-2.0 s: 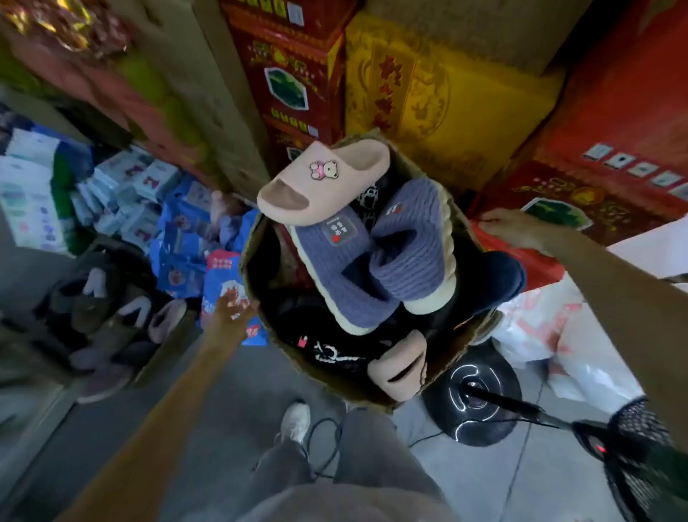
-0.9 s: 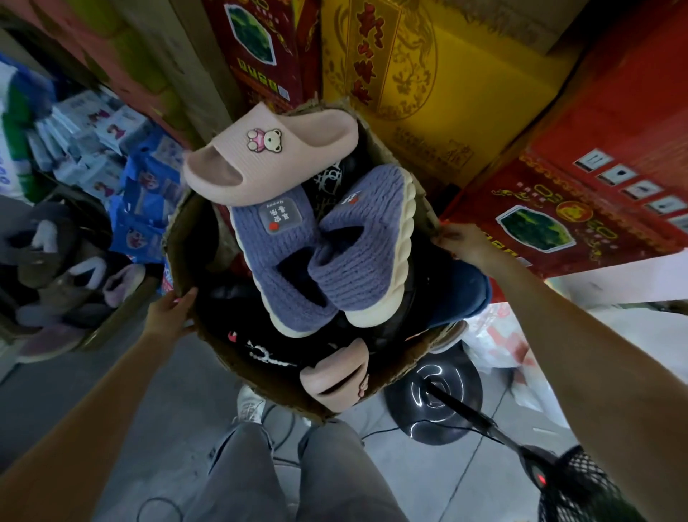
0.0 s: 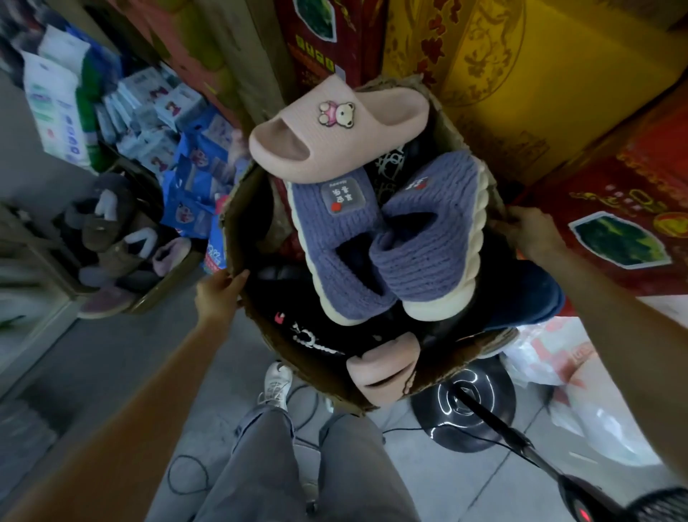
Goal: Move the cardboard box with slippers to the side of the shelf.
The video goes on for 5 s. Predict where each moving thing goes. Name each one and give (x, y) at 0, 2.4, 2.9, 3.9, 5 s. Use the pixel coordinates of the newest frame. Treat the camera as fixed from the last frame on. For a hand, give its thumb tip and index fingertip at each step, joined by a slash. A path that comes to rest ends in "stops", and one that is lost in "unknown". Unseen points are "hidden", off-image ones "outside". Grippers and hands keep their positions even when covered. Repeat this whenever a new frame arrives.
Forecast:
worn cardboard box of pink and blue slippers: (365, 253) outside outside outside outside
left hand: (244, 272)/(244, 279) outside outside outside outside
right hand: (489, 224)/(498, 230) outside outside outside outside

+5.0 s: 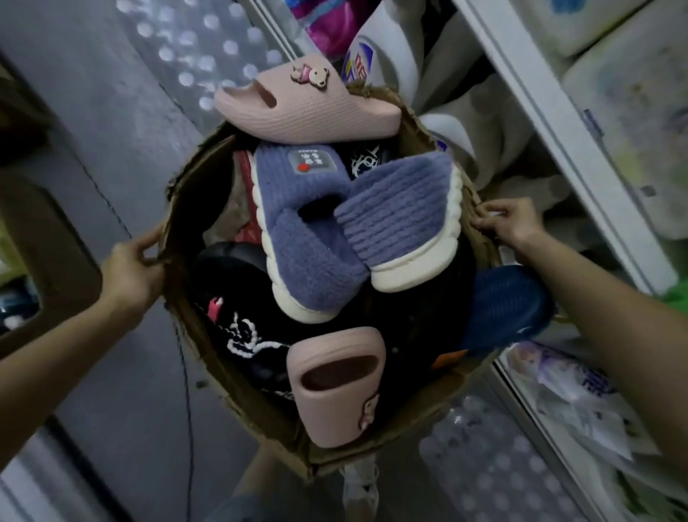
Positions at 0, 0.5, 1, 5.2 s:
worn cardboard box of pink and blue slippers: (333, 280) (353, 266) (343, 263) (343, 263)
left hand: (171, 256)/(162, 220) (188, 250)/(182, 208) (192, 222)/(175, 193) outside
right hand: (474, 222)/(480, 208) (486, 213)/(490, 203) (523, 217)/(523, 215) outside

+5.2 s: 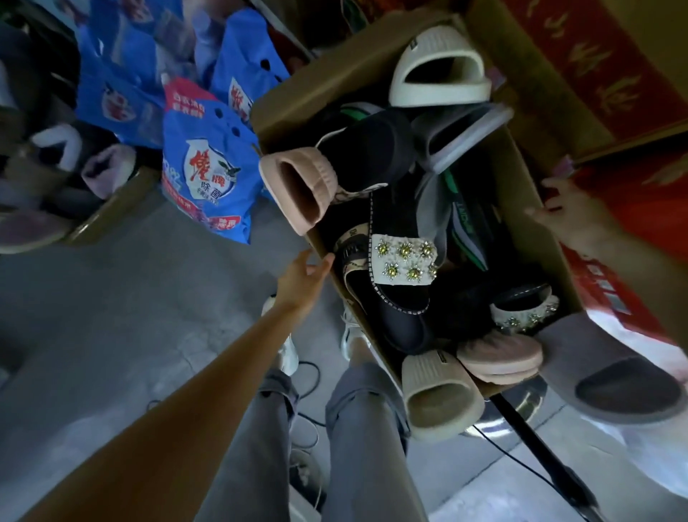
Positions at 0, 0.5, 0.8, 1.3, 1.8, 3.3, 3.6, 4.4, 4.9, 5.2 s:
rectangular cardboard box of sandals: (414, 215) (412, 216) (409, 213) (381, 237) (159, 308) outside outside outside outside outside
left hand: (335, 249)/(315, 251) (333, 244)/(322, 246) (325, 253)/(320, 247) (277, 264)/(272, 243) (92, 370)/(72, 342) outside outside outside outside unknown
right hand: (524, 207)/(541, 183) (529, 200)/(534, 182) (531, 204)/(532, 182) (498, 201)/(496, 174) (209, 203)/(173, 165) outside outside outside outside unknown

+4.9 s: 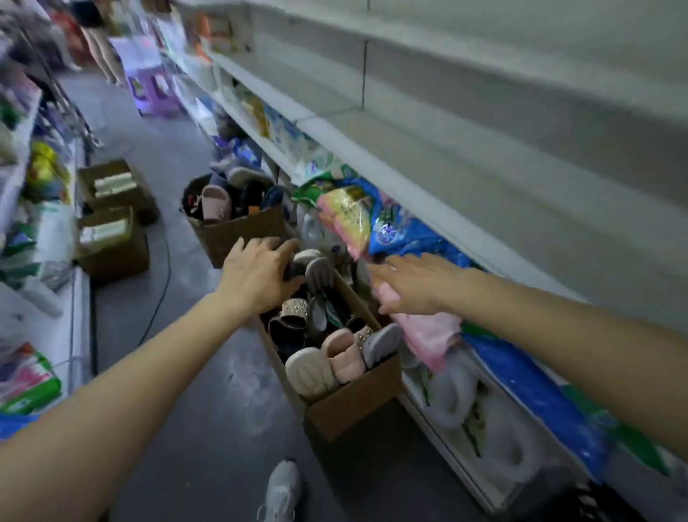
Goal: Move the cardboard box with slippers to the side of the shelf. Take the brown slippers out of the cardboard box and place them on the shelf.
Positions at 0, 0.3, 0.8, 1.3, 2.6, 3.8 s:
left hand: (305, 276)/(296, 239) outside unknown
right hand: (376, 307)/(367, 259) outside unknown

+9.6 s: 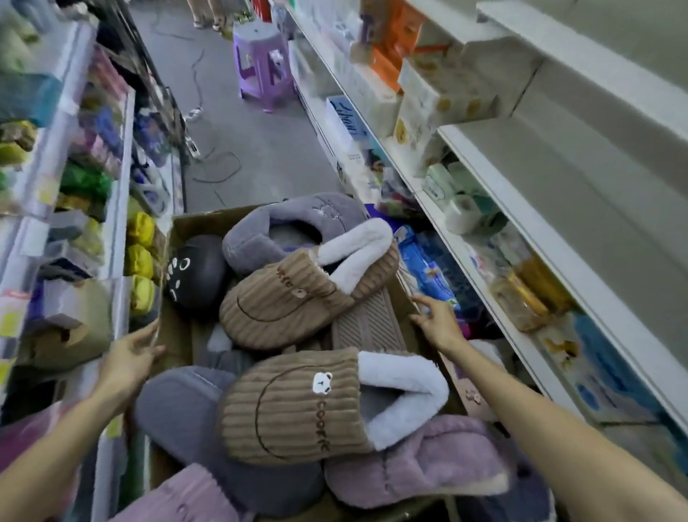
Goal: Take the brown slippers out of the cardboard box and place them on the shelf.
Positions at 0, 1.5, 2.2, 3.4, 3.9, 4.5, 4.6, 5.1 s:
cardboard box of plush slippers: (306, 355) (368, 300) (376, 276) stops
brown corduroy slipper: (331, 404) (331, 404) (331, 404) (393, 318) (395, 298) (336, 222) (332, 227) (332, 235)
brown corduroy slipper: (308, 287) (308, 287) (308, 287) (308, 287) (308, 287) (308, 287) (381, 278) (376, 261)
left hand: (171, 340)/(159, 322) (318, 310)/(312, 301) (326, 284)/(323, 281) (363, 278)/(365, 279) (367, 282)/(363, 296) (321, 226)/(322, 232) (317, 231)/(318, 237) (317, 240)/(319, 238)
right hand: (410, 319)/(409, 297) (424, 294)/(424, 287) (439, 293)/(435, 284) (371, 319)/(379, 335) (371, 299)/(375, 304) (361, 294)/(367, 303) (365, 290)/(367, 302) (366, 268)/(368, 278)

